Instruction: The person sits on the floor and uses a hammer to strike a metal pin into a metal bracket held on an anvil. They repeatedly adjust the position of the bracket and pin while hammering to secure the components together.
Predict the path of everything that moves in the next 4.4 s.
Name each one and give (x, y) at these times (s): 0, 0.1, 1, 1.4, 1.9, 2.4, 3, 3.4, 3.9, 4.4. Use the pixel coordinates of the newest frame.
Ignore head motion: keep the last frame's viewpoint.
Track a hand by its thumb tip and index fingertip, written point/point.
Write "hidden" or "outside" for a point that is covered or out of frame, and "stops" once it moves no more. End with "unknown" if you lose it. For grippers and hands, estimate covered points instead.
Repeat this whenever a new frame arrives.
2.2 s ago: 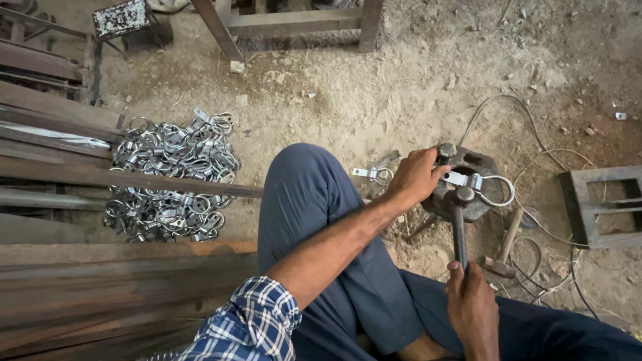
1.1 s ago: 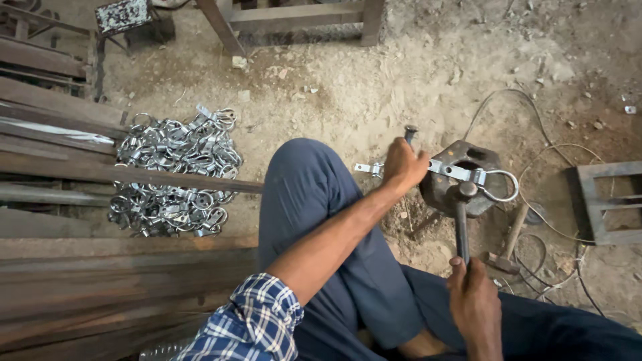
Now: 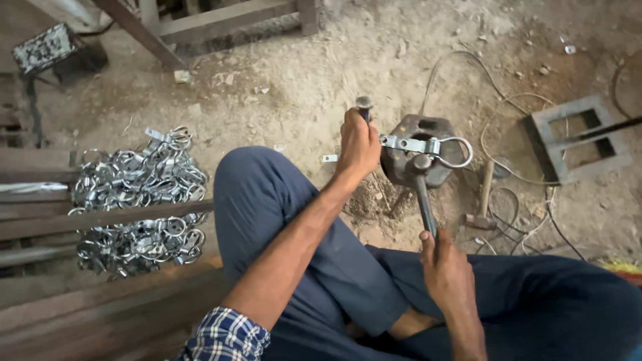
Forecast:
metal-handled hammer: (424, 201) (425, 202) (426, 201) (437, 197) (441, 155) (485, 218) (477, 211) (473, 204) (469, 203) (463, 205)
steel punch pin: (363, 112) (371, 114) (387, 133) (400, 136) (401, 125) (384, 127) (391, 126) (418, 131) (410, 128) (418, 136)
left hand: (373, 123)/(366, 114) (383, 124)/(379, 120) (402, 139)/(395, 124) (408, 142)/(401, 130) (404, 135)/(394, 119) (398, 133)/(390, 127) (401, 133)/(390, 131) (414, 145)/(416, 126) (412, 139)/(405, 123) (417, 147)/(412, 130)
right hand: (424, 238)/(435, 233) (426, 238)/(436, 235) (427, 237)/(438, 238) (442, 234)/(435, 239) (433, 194)/(446, 190) (488, 235)/(461, 238) (481, 229)/(456, 237) (478, 226)/(452, 232) (471, 230)/(447, 240) (467, 230)/(443, 240)

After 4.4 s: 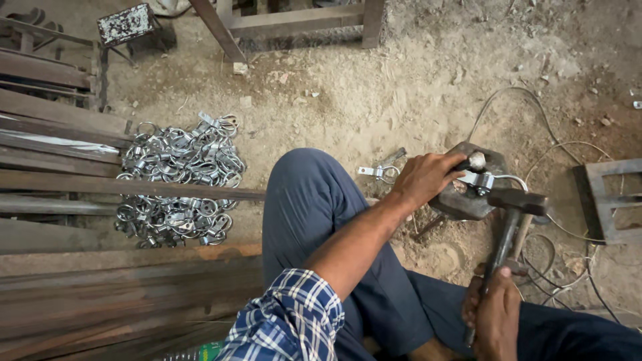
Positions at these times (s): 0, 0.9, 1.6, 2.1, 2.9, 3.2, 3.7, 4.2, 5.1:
metal-handled hammer: (505, 241) (495, 231) (495, 211) (492, 202) (544, 238) (553, 250) (549, 247) (526, 241) (489, 188)
steel punch pin: (468, 163) (466, 160) (462, 165) (462, 162) (453, 160) (431, 146) (432, 149) (448, 155) (444, 157)
metal bracket with ring: (485, 180) (473, 177) (480, 180) (478, 177) (475, 181) (479, 180) (482, 179) (478, 179) (469, 178)
left hand: (465, 174)/(463, 156) (465, 172)/(463, 152) (464, 176)/(465, 158) (463, 170)/(462, 153) (450, 171)/(451, 156) (442, 156)/(441, 149) (445, 160)/(439, 152) (452, 164)/(451, 146) (448, 165)/(447, 153)
right hand: (505, 266)/(476, 271) (492, 263)/(469, 273) (482, 246)/(488, 258) (482, 236)/(482, 249) (520, 269)/(497, 278) (530, 276)/(506, 282) (531, 276)/(503, 281) (515, 269)/(488, 282) (474, 223)/(478, 225)

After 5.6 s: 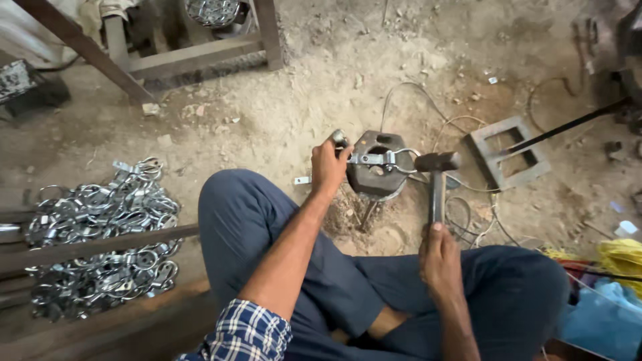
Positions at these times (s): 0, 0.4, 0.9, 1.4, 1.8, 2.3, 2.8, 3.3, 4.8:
metal-handled hammer: (437, 196) (429, 192) (419, 193) (405, 192) (451, 170) (449, 202) (461, 205) (453, 190) (415, 206)
steel punch pin: (339, 142) (337, 143) (354, 146) (359, 146) (361, 145) (339, 143) (339, 142) (360, 141) (342, 147)
left hand: (352, 148)/(343, 146) (352, 150)/(344, 145) (361, 153)/(355, 138) (365, 155)/(358, 142) (362, 156)/(358, 144) (352, 149)/(341, 147) (352, 149)/(342, 145) (364, 151)/(357, 135) (352, 153)/(342, 145)
right hand: (437, 225)/(422, 243) (433, 223)/(419, 235) (423, 223)/(414, 233) (409, 227)/(412, 232) (434, 205)/(430, 206) (449, 226)/(432, 242) (463, 221)/(441, 233) (456, 217)/(436, 241) (416, 238)/(409, 253)

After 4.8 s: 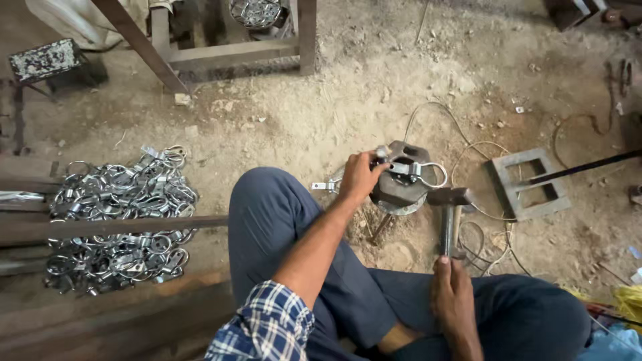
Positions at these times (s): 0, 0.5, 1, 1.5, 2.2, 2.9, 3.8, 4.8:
metal-handled hammer: (447, 227) (442, 226) (444, 223) (580, 192) (464, 238) (461, 234) (453, 231) (451, 232)
steel punch pin: (378, 157) (367, 149) (376, 153) (396, 159) (380, 157) (362, 142) (370, 146) (375, 151)
left hand: (387, 165)/(378, 156) (380, 157)/(375, 152) (387, 160)/(380, 156) (397, 167)/(393, 155) (388, 164)/(382, 155) (374, 150)/(369, 153) (381, 151)/(372, 151) (387, 157)/(376, 153)
right hand: (444, 259)/(435, 273) (440, 262)/(435, 277) (439, 255)/(431, 271) (505, 234)/(488, 237) (462, 264)/(443, 272) (449, 261)/(439, 271) (448, 252)/(436, 255) (446, 255)/(432, 268)

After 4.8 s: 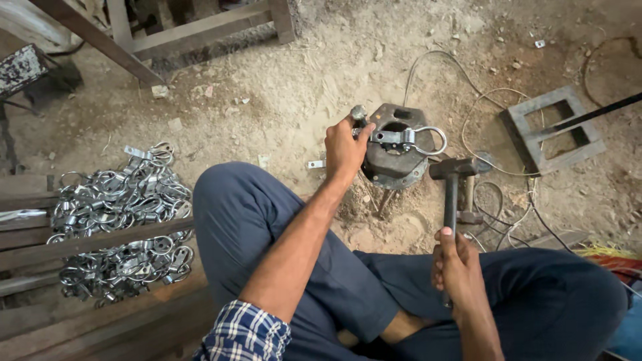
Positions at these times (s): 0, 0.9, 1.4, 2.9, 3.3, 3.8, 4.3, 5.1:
metal-handled hammer: (451, 201) (635, 190) (446, 195) (534, 118) (458, 187) (474, 201) (469, 199) (471, 195)
steel punch pin: (359, 119) (372, 126) (367, 125) (367, 113) (359, 120) (343, 91) (377, 94) (379, 102)
metal bracket with ring: (406, 137) (397, 141) (400, 140) (382, 134) (394, 142) (408, 145) stops
left hand: (373, 124)/(361, 121) (379, 136)/(372, 126) (377, 132)/(369, 122) (372, 124)/(367, 115) (368, 127)/(356, 123) (359, 96)/(347, 101) (390, 116)/(372, 105) (390, 122)/(376, 116)
right hand: (447, 228)/(434, 242) (520, 202)/(506, 212) (452, 230)/(432, 242) (484, 185)/(488, 178) (457, 227)/(441, 242) (467, 232)/(450, 248) (456, 228)/(447, 247) (461, 223)/(448, 242)

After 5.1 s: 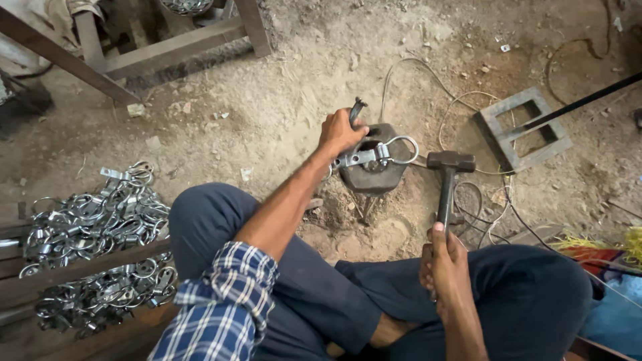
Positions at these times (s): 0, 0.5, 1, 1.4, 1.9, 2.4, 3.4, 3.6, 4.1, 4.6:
metal-handled hammer: (445, 196) (442, 191) (453, 197) (430, 164) (442, 169) (436, 185) (435, 180) (436, 179) (448, 172) (454, 174)
steel punch pin: (355, 111) (360, 111) (332, 132) (332, 141) (339, 143) (339, 144) (332, 142) (325, 132) hidden hidden
metal bracket with ring: (379, 153) (379, 153) (379, 153) (378, 157) (389, 165) (389, 176) (387, 176) (387, 174) (391, 174) (395, 179)
hexagonal iron anvil block: (373, 159) (373, 160) (370, 167) (369, 163) (380, 169) (381, 180) (376, 176) stops
left hand: (367, 130)/(354, 124) (370, 132)/(357, 123) (360, 128)/(349, 136) (354, 136)/(354, 156) (368, 141)/(363, 158) (373, 145)/(370, 163) (365, 148)/(346, 159) (357, 139)/(331, 144) (328, 271)/(324, 251) (354, 252)/(356, 215)
right hand: (438, 224)/(427, 243) (440, 222)/(424, 238) (423, 206)/(428, 220) (407, 163)/(409, 169) (410, 166)/(415, 169) (412, 176)/(411, 177) (405, 176)/(404, 188) (404, 176)/(402, 190) (410, 177)/(418, 192) (417, 183)/(422, 187)

